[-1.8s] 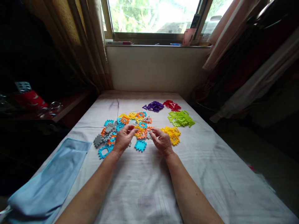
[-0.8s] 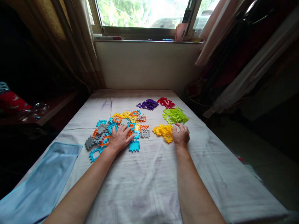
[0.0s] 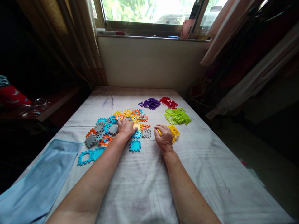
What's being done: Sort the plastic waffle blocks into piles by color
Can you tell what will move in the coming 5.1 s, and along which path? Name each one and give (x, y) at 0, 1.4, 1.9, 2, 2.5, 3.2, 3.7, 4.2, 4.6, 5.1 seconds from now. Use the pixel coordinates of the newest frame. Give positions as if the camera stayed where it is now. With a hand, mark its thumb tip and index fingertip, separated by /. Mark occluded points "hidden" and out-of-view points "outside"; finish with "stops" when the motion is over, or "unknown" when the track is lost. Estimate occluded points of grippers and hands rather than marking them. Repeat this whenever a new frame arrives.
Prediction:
solid yellow waffle block: (137, 126) (157, 125) hidden hidden hidden hidden hidden hidden hidden hidden
yellow waffle block: hidden hidden hidden hidden (118, 113) (119, 114) (124, 110) (133, 123) (146, 131) (169, 131)
blue window waffle block: (137, 134) (139, 143) (134, 140) (133, 139) (128, 136) stops
solid blue waffle block: (135, 146) (137, 152) (132, 148) (131, 147) (126, 144) stops
left hand: (136, 128)/(133, 126) (137, 140)/(138, 134) (134, 144)/(136, 138) (132, 142)/(134, 137) (124, 121)/(123, 118) (121, 118)/(115, 115) (126, 109)/(123, 109) (133, 122)/(131, 125) (141, 132)/(139, 132) (129, 128)/(128, 121)
right hand: (156, 130)/(153, 128) (161, 126)/(160, 123) (175, 126)/(174, 124) (173, 126)/(172, 124) (155, 129)/(151, 127) (154, 129)/(150, 128) (153, 129)/(149, 127) (148, 130)/(146, 126) (152, 128)/(149, 129) (173, 127)/(171, 127)

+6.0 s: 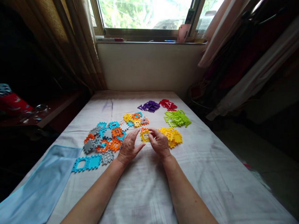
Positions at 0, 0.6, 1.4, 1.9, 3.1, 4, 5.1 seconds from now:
yellow waffle block: (145, 135) (169, 133) hidden hidden hidden hidden hidden
yellow waffle block: (137, 123) (137, 123) (137, 123) (138, 122) (163, 134) hidden hidden
yellow waffle block: hidden hidden hidden hidden (128, 117) (127, 116) (172, 133)
gray lattice waffle block: (147, 137) (147, 136) (136, 142) stops
left hand: (143, 143)/(140, 129) (147, 149)/(148, 140) (136, 125)/(133, 125) (136, 123)/(135, 124) (144, 139)/(145, 137) (129, 121)/(123, 120) (141, 128)/(142, 127)
right hand: (150, 134)/(148, 130) (175, 129)/(173, 128) (176, 128)/(173, 127) (179, 128)/(176, 126) (165, 134)/(167, 138) (173, 127)/(172, 132) (176, 127)/(174, 132)

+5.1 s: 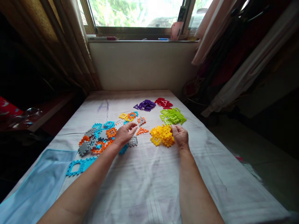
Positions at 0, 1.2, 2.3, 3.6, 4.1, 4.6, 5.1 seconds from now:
yellow waffle block: (125, 117) (135, 122) (165, 130) hidden hidden hidden hidden
yellow waffle block: hidden (123, 116) (124, 115) (161, 130) hidden hidden hidden
pile of yellow waffle blocks: (162, 135) (162, 135) (162, 135) (162, 135) (162, 135) (160, 134) (147, 123)
left hand: (137, 128)/(137, 126) (134, 126)/(135, 125) (124, 118)/(122, 117) (161, 133)/(159, 127) (140, 124)/(140, 122) (141, 120)/(139, 114) (131, 120)/(127, 116)
right hand: (171, 125)/(170, 130) (169, 125)/(167, 126) (171, 127)/(170, 126) (177, 126)/(174, 125) (170, 127)/(171, 126) (155, 146)/(162, 129) (144, 131)/(149, 118)

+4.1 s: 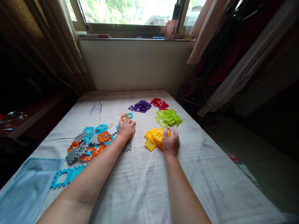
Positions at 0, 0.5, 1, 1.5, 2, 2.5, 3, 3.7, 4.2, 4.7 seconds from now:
pile of yellow waffle blocks: (156, 139) (155, 138) (142, 126) (141, 120) stops
pile of mixed-color waffle blocks: (93, 144) (93, 144) (93, 144) (93, 144) (101, 143) (99, 145) (101, 147) (99, 154) (93, 154) (89, 154)
blue window waffle block: (115, 147) (115, 147) (115, 147) (115, 147) (115, 147) (115, 147) (115, 147) (119, 159) (117, 157) (117, 156)
solid blue waffle block: (75, 176) (75, 176) (75, 176) (75, 176) (75, 176) (75, 176) (75, 176) (91, 178) hidden hidden
gray lattice waffle block: (88, 172) (88, 172) (88, 172) (88, 172) (88, 172) (88, 172) (88, 172) (96, 193) (95, 183) (94, 175)
left hand: (135, 126)/(135, 125) (136, 122)/(133, 116) (125, 123)/(122, 118) (125, 123)/(122, 118) (95, 132)/(95, 127) (81, 146)/(79, 139) (90, 145)/(87, 138) (101, 188)/(97, 155) (102, 170)/(100, 154) (87, 150)/(89, 143)
right hand: (166, 130)/(166, 128) (150, 150)/(157, 132) (139, 134)/(144, 120) (135, 125)/(141, 113) (142, 130)/(144, 122) (108, 125)/(112, 117) (106, 136)/(108, 130) (120, 164)/(123, 153) (122, 162)/(122, 154) (120, 160)/(120, 156)

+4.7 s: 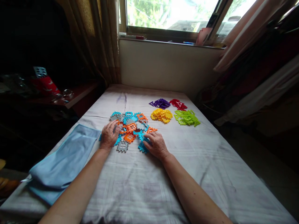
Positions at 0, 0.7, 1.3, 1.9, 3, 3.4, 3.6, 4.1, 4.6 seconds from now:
blue window waffle block: (143, 136) (168, 132) (168, 133) hidden hidden hidden hidden hidden hidden
solid blue waffle block: (143, 147) (143, 147) (144, 147) (168, 131) stops
solid blue waffle block: hidden (116, 140) (116, 140) (117, 138) (118, 138) (134, 143) (135, 144) (177, 130) (178, 132)
left hand: (119, 127)/(119, 123) (114, 127)/(115, 124) (108, 127)/(110, 125) (116, 141)/(113, 140) (116, 137)/(116, 137) (131, 139)/(130, 140) (132, 140)/(131, 141) (108, 134)/(108, 130) (108, 138)/(105, 134)
right hand: (144, 141)/(143, 138) (174, 130)/(173, 128) (143, 151)/(143, 143) (165, 133)/(168, 129) (158, 134)/(156, 132) (138, 145)/(138, 141) (140, 142)/(139, 143) (183, 130)/(181, 130) (185, 133)/(183, 133)

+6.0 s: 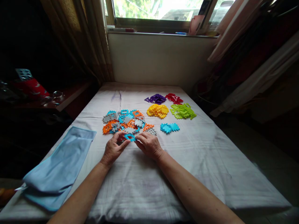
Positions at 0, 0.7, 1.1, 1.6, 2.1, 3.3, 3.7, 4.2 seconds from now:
blue open-frame waffle block: (130, 138) (174, 124) (174, 125) (174, 125) (174, 125) hidden hidden hidden
blue open-frame waffle block: hidden (139, 130) (139, 130) (136, 133) (151, 125) (173, 122) stops
solid gray waffle block: hidden (133, 134) (133, 137) (125, 138) (125, 138) (125, 142) stops
left hand: (129, 140)/(126, 134) (132, 146)/(134, 138) (131, 145)/(132, 145) (124, 140)/(123, 141) (123, 140)/(124, 137) (113, 134)/(113, 129) (115, 132)/(115, 131) (114, 133)/(114, 132)
right hand: (135, 140)/(135, 139) (178, 125)/(176, 127) (174, 125)/(173, 124) (137, 139)/(136, 135) (150, 130)/(149, 129) (173, 87)/(169, 83) (149, 106)/(145, 106) (145, 114)/(142, 116)

